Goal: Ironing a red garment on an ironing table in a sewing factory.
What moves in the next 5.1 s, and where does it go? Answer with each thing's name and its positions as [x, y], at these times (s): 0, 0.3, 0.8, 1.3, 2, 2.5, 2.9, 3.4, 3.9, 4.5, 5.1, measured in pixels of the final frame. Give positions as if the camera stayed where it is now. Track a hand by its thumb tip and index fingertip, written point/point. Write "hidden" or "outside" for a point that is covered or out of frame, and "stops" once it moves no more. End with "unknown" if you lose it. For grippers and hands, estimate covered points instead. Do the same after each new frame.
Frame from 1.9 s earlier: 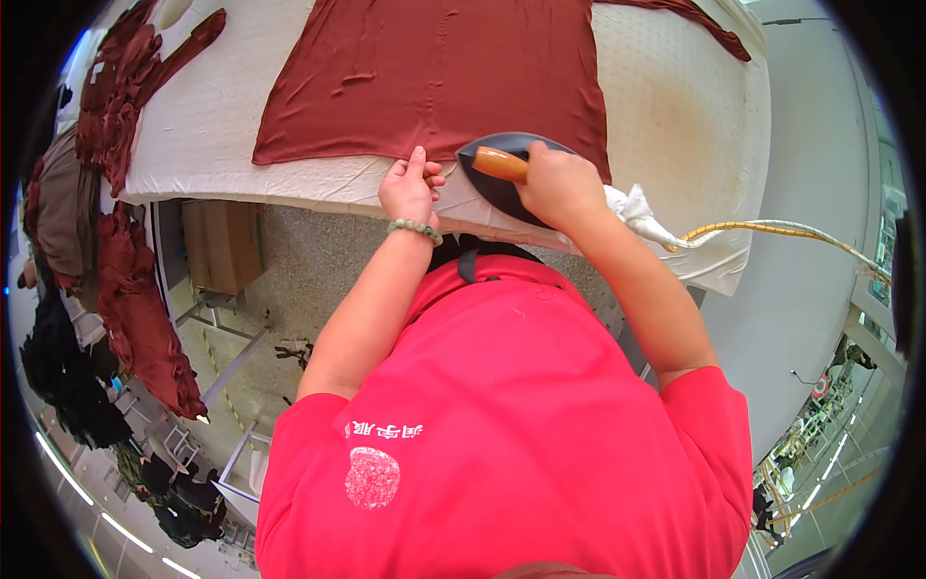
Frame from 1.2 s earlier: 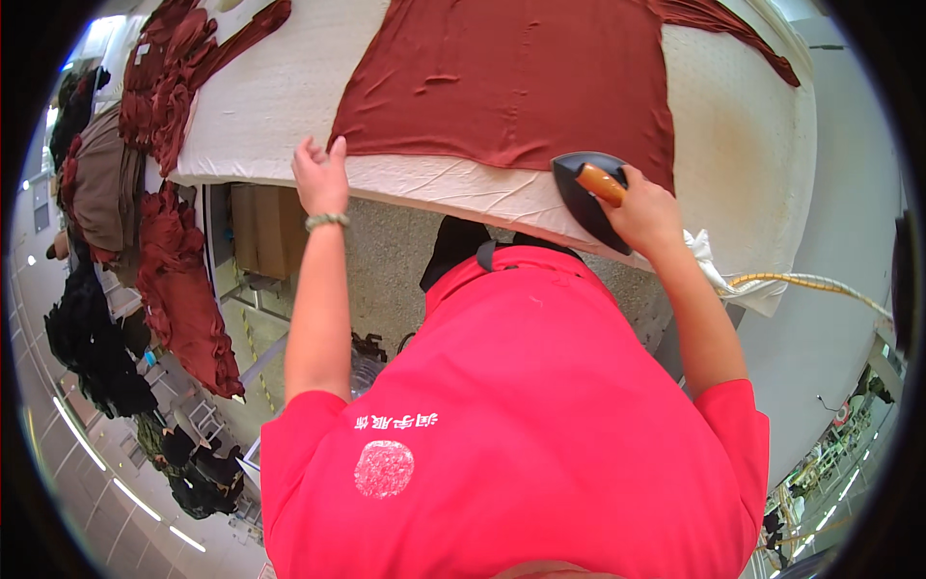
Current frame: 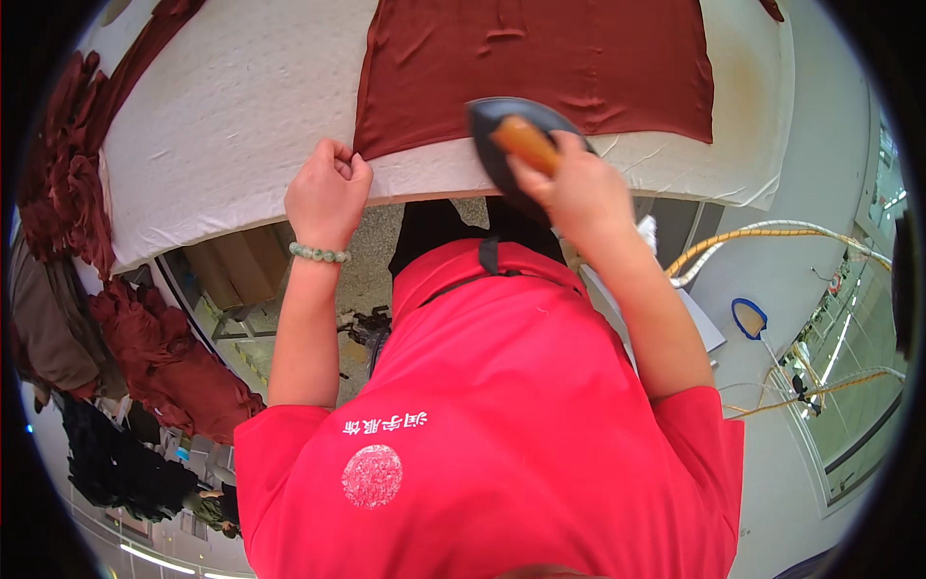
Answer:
black steam iron with wooden handle: [524, 148] [578, 178] [496, 163] [635, 88] outside [731, 54] [754, 88] stops
dark red long-sleeved blouse: [535, 51] [531, 53] [548, 42] [546, 8] outside outside outside outside outside outside outside
left hand: [359, 158]/[346, 161] [365, 149]/[348, 152] [361, 161]/[350, 167] [385, 69]/[362, 83] [315, 160]/[335, 162] [336, 142]/[342, 155] [358, 120]/[350, 138] [322, 122]/[305, 133] [640, 133]/[650, 126] [665, 123]/[675, 121] [646, 125]/[654, 125]
right hand: [517, 165]/[560, 147] [584, 194]/[613, 179] [503, 190]/[532, 141] [627, 108]/[650, 86] outside [736, 48]/[739, 57] [684, 125]/[692, 131] [674, 136]/[673, 135] [686, 149]/[697, 141] [685, 149]/[705, 134] [686, 158]/[692, 143]

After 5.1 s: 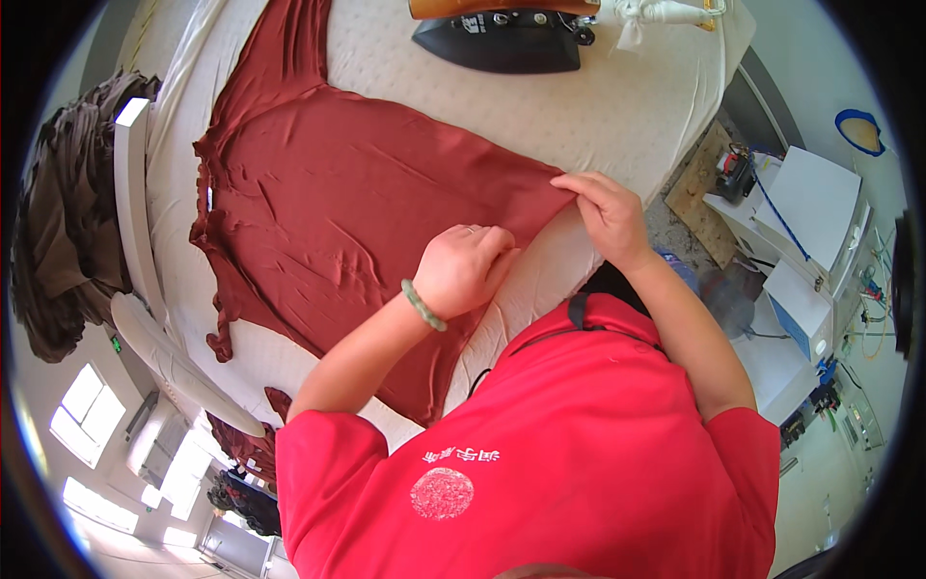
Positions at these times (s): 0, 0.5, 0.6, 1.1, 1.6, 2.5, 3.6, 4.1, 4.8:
dark red long-sleeved blouse: [347, 224] [357, 227] [357, 228] [367, 239] [363, 240] [360, 230] [345, 223] [354, 232] [351, 231]
left hand: [500, 258]/[504, 250] [325, 81]/[325, 80] [329, 79]/[329, 78] [364, 201]/[365, 198] [354, 228]/[358, 219] [322, 90]/[320, 87] [480, 170]/[472, 152] [480, 166]/[473, 144] [464, 161]/[464, 149]
right hand: [579, 196]/[563, 183] [575, 183]/[574, 181] [575, 177]/[581, 173] [569, 176]/[576, 182] [566, 180]/[574, 184] [570, 178]/[576, 181] [560, 203]/[561, 185] [557, 177]/[563, 167] [557, 191]/[566, 185]

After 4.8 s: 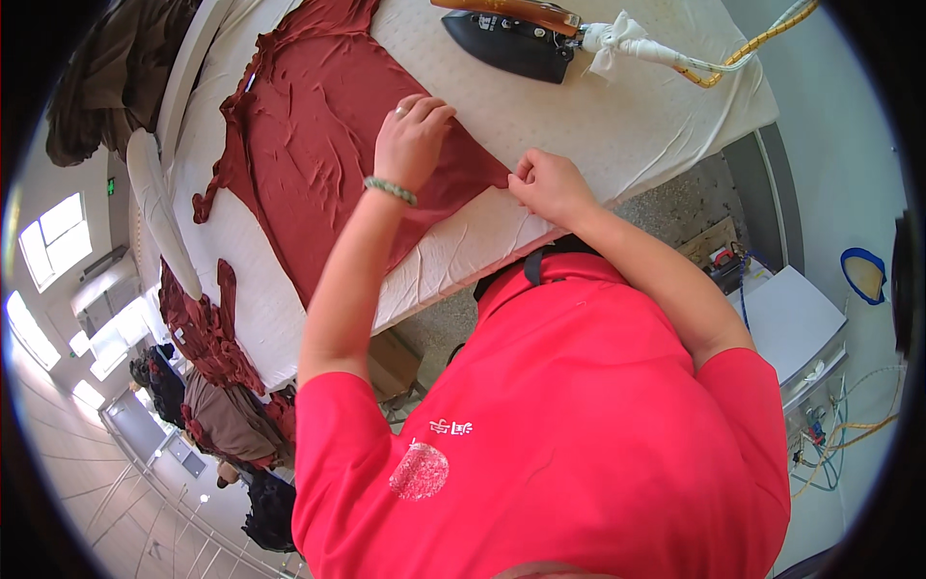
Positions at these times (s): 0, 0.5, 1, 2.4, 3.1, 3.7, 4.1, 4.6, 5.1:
dark red long-sleeved blouse: [336, 145] [345, 173] [337, 174] [346, 167] [353, 167] [354, 168] [352, 167] [339, 156] [348, 177]
left hand: [444, 128]/[447, 119] [439, 125]/[447, 123] [433, 128]/[450, 122] [450, 132]/[455, 122] [453, 119]/[455, 115] [448, 115]/[452, 113] [448, 115]/[454, 110] [465, 133]/[458, 117] [525, 166]/[462, 107]
right hand: [512, 182]/[524, 182] [506, 186]/[515, 182] [507, 187]/[518, 185] [517, 188]/[526, 183] [523, 185]/[526, 171] [513, 179]/[520, 172] [514, 177]/[517, 186] [523, 173]/[526, 185] [490, 16]/outside

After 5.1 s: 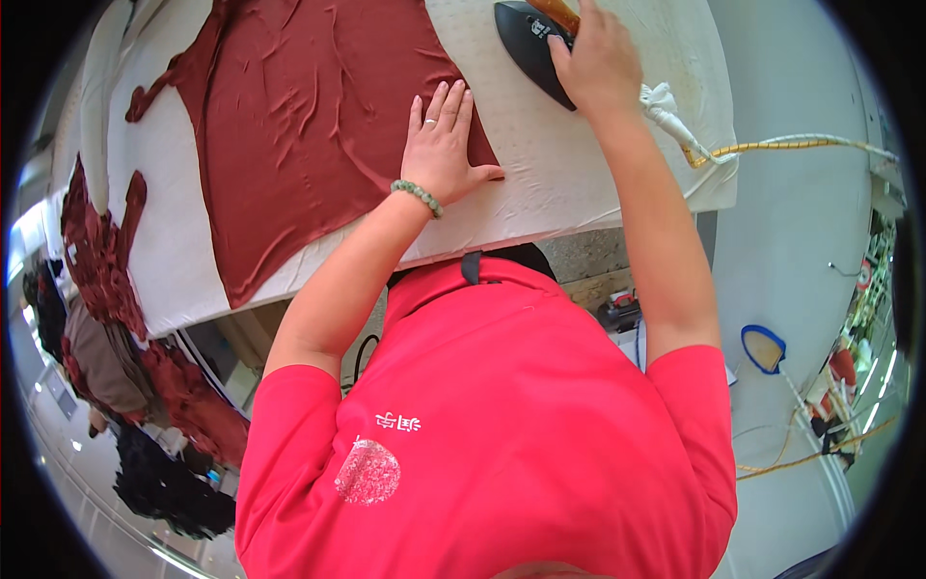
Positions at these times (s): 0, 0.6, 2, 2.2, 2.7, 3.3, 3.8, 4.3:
black steam iron with wooden handle: [547, 46] [522, 128] [508, 137] [488, 108] [447, 17] [534, 57] [501, 36] [480, 18]
dark red long-sleeved blouse: [318, 116] [318, 116] [330, 77] [328, 58] [324, 58] [310, 32] stops
left hand: [501, 169]/[467, 91] [497, 169]/[466, 89] outside outside outside [432, 2]/outside [447, 36]/outside [393, 33]/[390, 4]
right hand: [556, 26]/[579, 7] [531, 125]/[537, 98] [482, 137]/[538, 109] [461, 102]/[518, 85] outside/[474, 8] [526, 27]/[559, 31] [500, 14]/[528, 8] [480, 1]/outside

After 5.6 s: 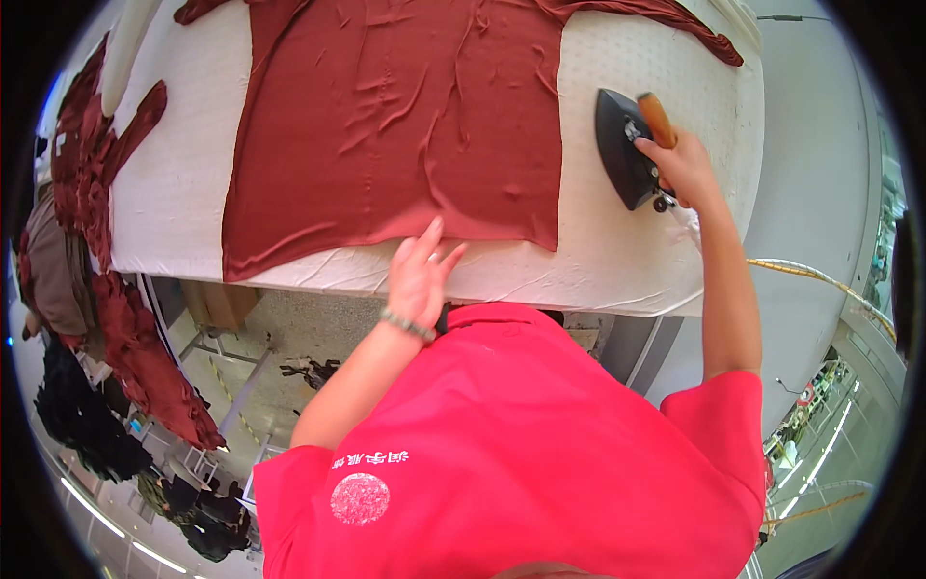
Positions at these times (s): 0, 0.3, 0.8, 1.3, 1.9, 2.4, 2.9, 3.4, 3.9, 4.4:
black steam iron with wooden handle: [634, 145] [509, 148] [492, 116] [630, 92] [654, 109] stops
dark red long-sleeved blouse: [405, 109] [387, 114] [380, 110] [372, 110] [383, 106] [373, 115] [359, 126] [358, 91] [332, 135] [335, 128]
left hand: [431, 229]/[435, 223] [472, 201]/[485, 214] [472, 223]/[499, 235] [453, 250]/[461, 264] [251, 271]/[253, 265] [242, 268]/[248, 268] [248, 217]/[260, 204] [287, 2]/[287, 4] [255, 49]/[264, 47] [259, 47]/[266, 47]
right hand: [637, 139]/[647, 149] [522, 130]/[533, 102] [501, 97]/[522, 74] [646, 77]/[663, 68] [561, 236]/[576, 222] [327, 284]/[331, 287] [282, 281]/[280, 277] [307, 266]/[297, 271] [287, 266]/[281, 272] [287, 263]/[281, 269]

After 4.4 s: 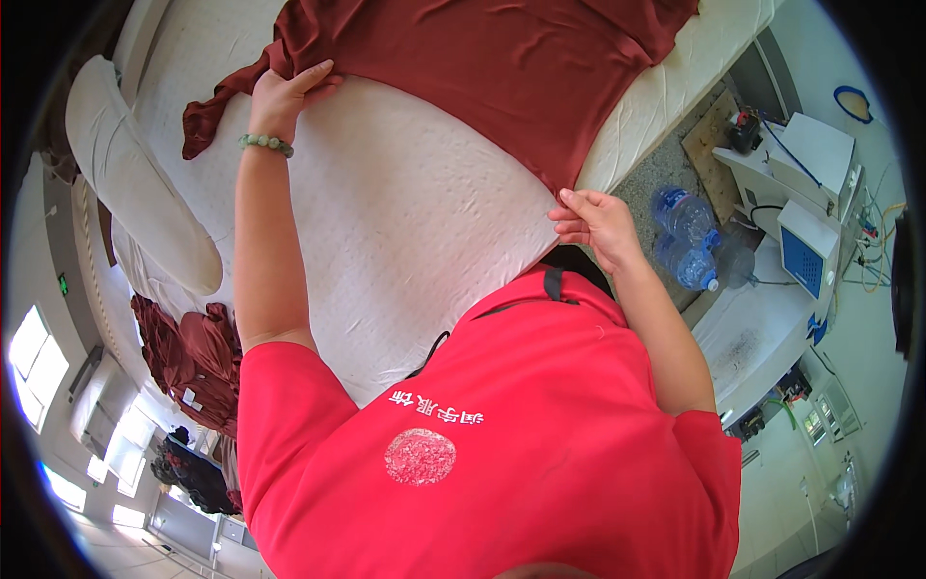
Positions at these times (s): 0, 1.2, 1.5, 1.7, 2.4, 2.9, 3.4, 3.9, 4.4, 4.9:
black steam iron with wooden handle: hidden hidden hidden hidden hidden hidden outside outside [396, 74] [585, 161]
dark red long-sleeved blouse: [492, 43] [504, 50] [499, 47] [497, 44] [488, 5] [488, 5] [488, 5] [482, 22] [519, 33] [488, 25]
left hand: [328, 60]/[328, 63] [338, 70]/[312, 85] [336, 74]/[316, 78] [331, 83]/[313, 86] [416, 99]/[358, 77] [432, 132]/[333, 90] [420, 148]/[344, 147] [538, 196]/[538, 212] [544, 193]/[542, 207] [530, 231]/[517, 232]
right hand: [566, 189]/[559, 205] [554, 196]/[554, 216] [552, 203]/[556, 220] [551, 204]/[557, 220] [518, 119]/[516, 102] unknown

